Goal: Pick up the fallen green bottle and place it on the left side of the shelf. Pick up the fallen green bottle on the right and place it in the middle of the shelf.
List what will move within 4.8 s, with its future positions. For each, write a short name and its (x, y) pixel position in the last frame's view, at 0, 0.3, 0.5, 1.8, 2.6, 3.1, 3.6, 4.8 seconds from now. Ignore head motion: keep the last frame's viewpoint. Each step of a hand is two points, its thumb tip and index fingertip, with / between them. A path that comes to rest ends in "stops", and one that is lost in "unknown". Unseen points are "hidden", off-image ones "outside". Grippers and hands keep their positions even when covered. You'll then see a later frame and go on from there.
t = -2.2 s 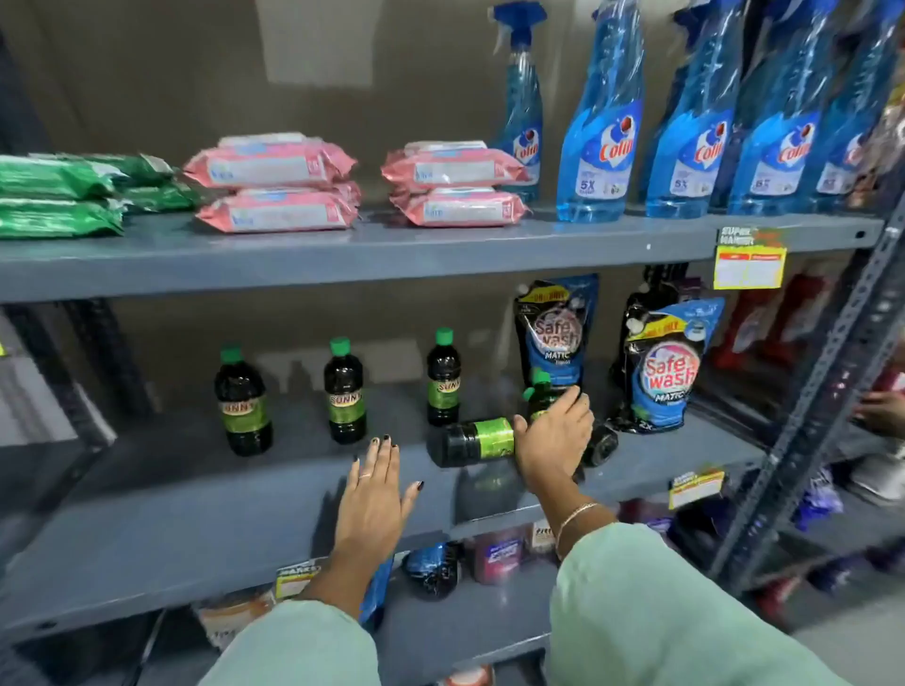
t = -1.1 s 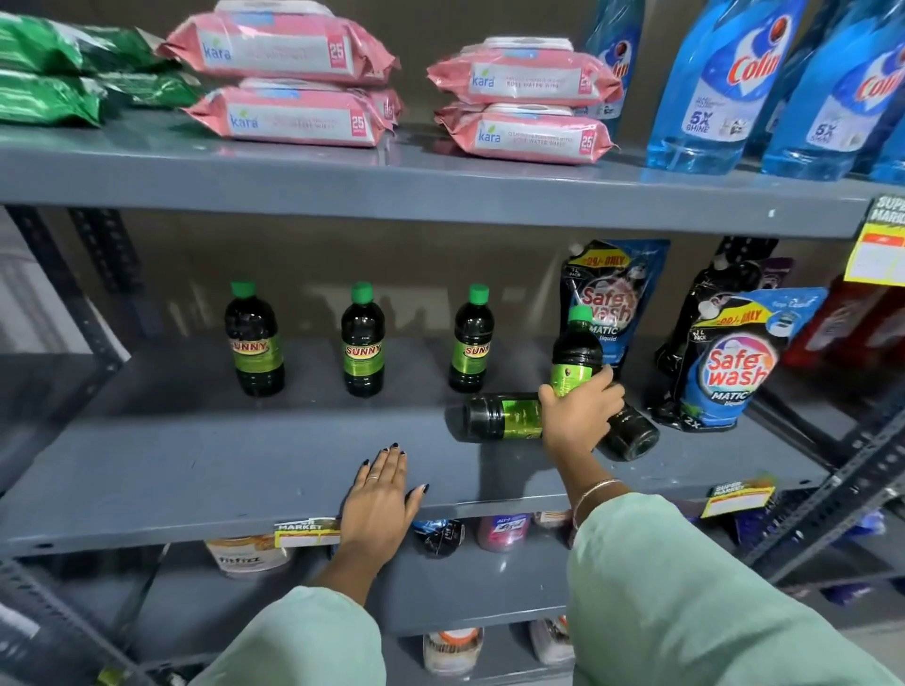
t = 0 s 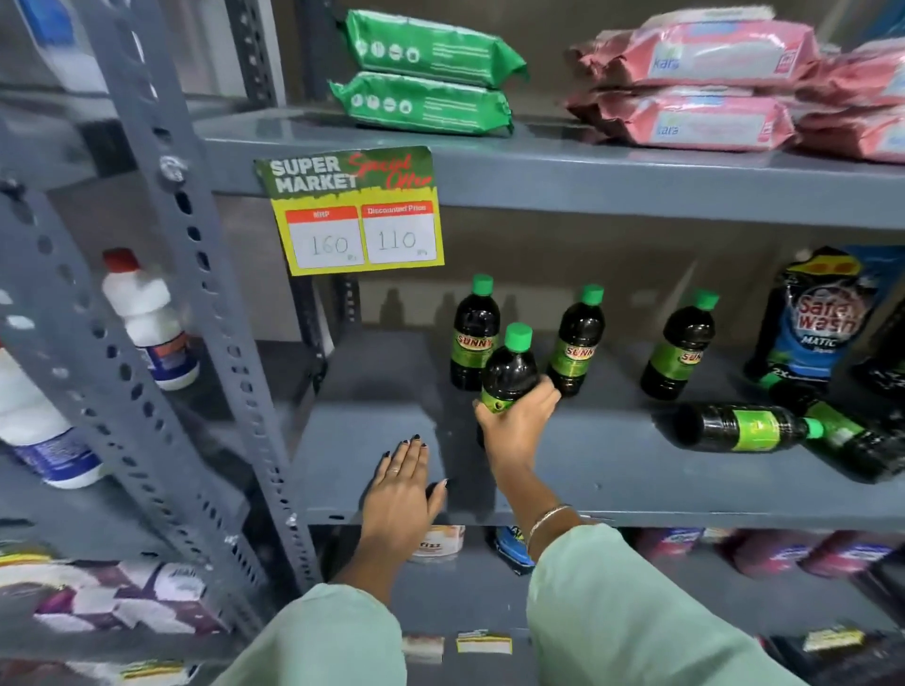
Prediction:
dark Sunny bottle with green cap and label: (744, 429) (744, 429) (744, 429) (744, 429) (744, 429) (744, 429) (744, 429) (711, 418)
left hand: (441, 478)/(419, 472) (439, 485)/(418, 473) (439, 485)/(418, 471) (438, 489)/(418, 476) (439, 481)/(422, 435) (441, 482)/(422, 436) (563, 493)/(548, 440) (664, 485)/(634, 441)
right hand: (473, 406)/(529, 379) (477, 413)/(528, 377) (476, 407)/(528, 383) (472, 420)/(513, 399) (471, 414)/(519, 398) (473, 416)/(518, 400) (598, 389)/(636, 393) (733, 377)/(750, 405)

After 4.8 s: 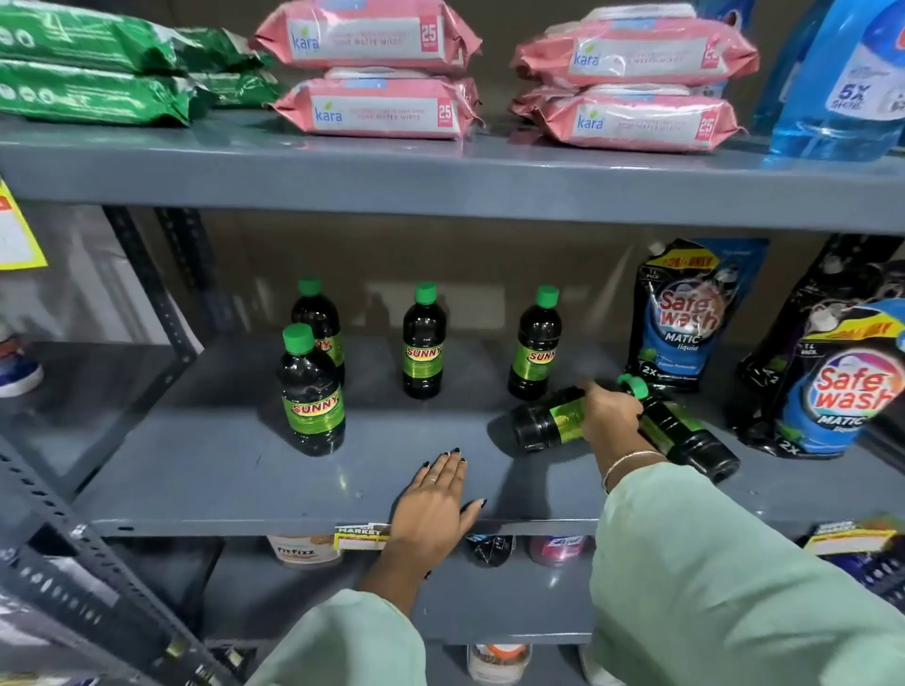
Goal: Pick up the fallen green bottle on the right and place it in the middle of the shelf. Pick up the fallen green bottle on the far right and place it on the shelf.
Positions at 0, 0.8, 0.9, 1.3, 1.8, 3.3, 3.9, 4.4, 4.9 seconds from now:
dark Sunny bottle with green cap and label: (564, 419) (435, 392) stops
dark Sunny bottle with green cap and label: (682, 436) (682, 436) (682, 436) (682, 436) (682, 436) (682, 436) (669, 424) (653, 399) (593, 397)
left hand: (480, 490)/(463, 444) (358, 481)/(351, 499) (355, 481)/(350, 500) (350, 486)/(351, 464) (351, 478)/(351, 493) (460, 505)/(453, 455) (524, 485)/(492, 488) (523, 496)/(496, 469) (520, 498)/(496, 468)
right hand: (574, 376)/(603, 405) (417, 384)/(453, 359) (416, 386)/(453, 360) (412, 392)/(460, 376) (411, 404)/(457, 382) (476, 399)/(532, 384) (658, 434)/(678, 410) (638, 430)/(681, 409) (563, 415)/(602, 394)

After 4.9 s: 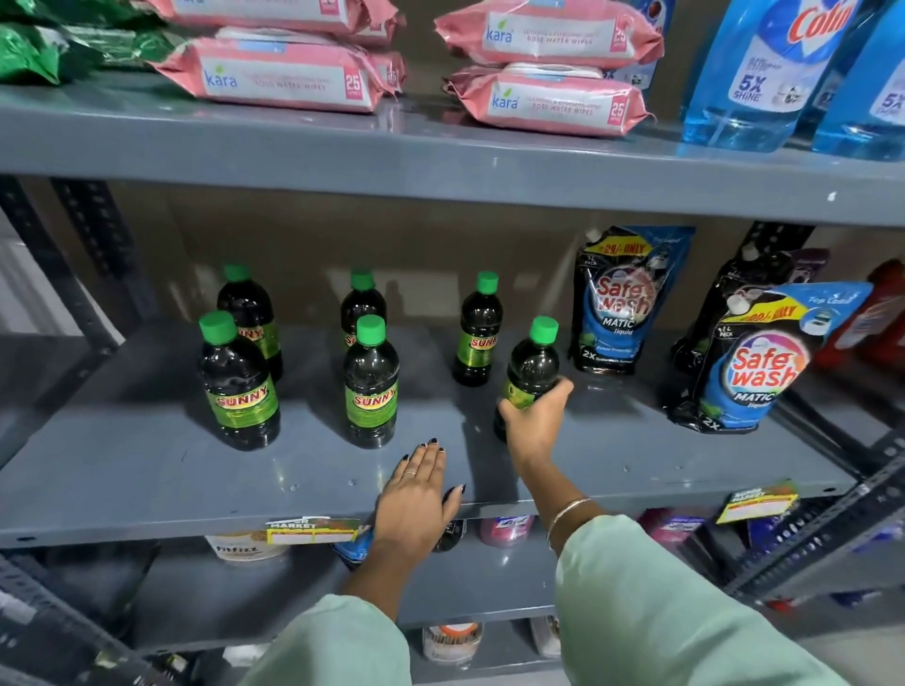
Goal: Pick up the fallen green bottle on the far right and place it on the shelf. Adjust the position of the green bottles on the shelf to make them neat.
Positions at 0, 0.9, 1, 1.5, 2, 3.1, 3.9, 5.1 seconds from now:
dark Sunny bottle with green cap and label: (529, 382) (517, 381) (517, 380) (516, 381) (513, 383) (512, 383) (527, 410) (530, 426)
left hand: (458, 483)/(438, 455) (462, 480)/(441, 438) (462, 477)/(440, 437) (458, 488)/(435, 474) (460, 476)/(439, 436) (472, 428)/(441, 387) (548, 406)/(524, 380) (392, 370)/(373, 345)
right hand: (502, 400)/(539, 379) (487, 405)/(533, 385) (490, 408)/(529, 385) (493, 412)/(527, 392) (487, 413)/(525, 393) (478, 421)/(521, 390) (494, 456)/(526, 429) (346, 431)/(393, 396)

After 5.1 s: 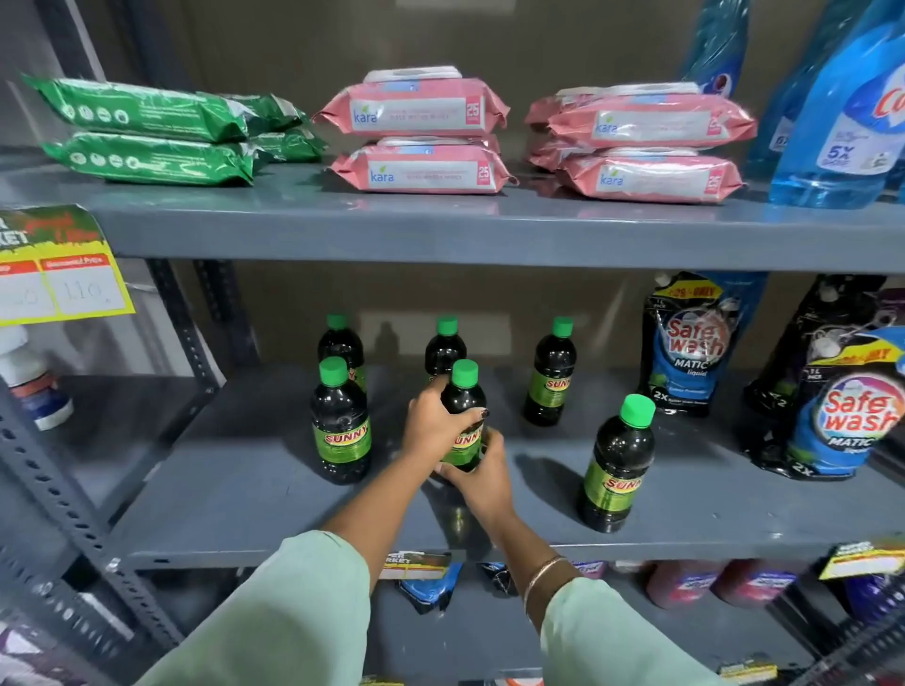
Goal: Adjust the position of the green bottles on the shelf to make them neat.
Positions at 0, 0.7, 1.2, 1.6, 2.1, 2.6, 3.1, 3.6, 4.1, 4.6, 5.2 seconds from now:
dark Sunny bottle with green cap and label: (341, 426) (341, 426) (341, 426) (342, 424) (357, 416) (342, 458) (340, 464) (318, 463) (303, 469) stops
dark Sunny bottle with green cap and label: (462, 420) (465, 458) (459, 475) (459, 475) (459, 475) (459, 475) (459, 475) (459, 475) (459, 475) (460, 469) (448, 469)
left hand: (482, 411)/(462, 386) (485, 452)/(463, 426) (439, 459)/(399, 416) (335, 430)/(298, 401) (352, 414)/(337, 387) (337, 465)/(319, 429) (334, 472)/(305, 437) (313, 472)/(286, 433) (384, 436)/(335, 374) (476, 470)/(454, 436) (471, 464)/(437, 414)
right hand: (435, 468)/(475, 435) (430, 507)/(464, 478) (420, 526)/(482, 509) (324, 511)/(378, 478) (314, 461)/(349, 440) (298, 509)/(335, 483) (301, 523)/(339, 490) (277, 523)/(317, 489) (395, 527)/(439, 527) (437, 523)/(466, 487) (427, 527)/(479, 470)

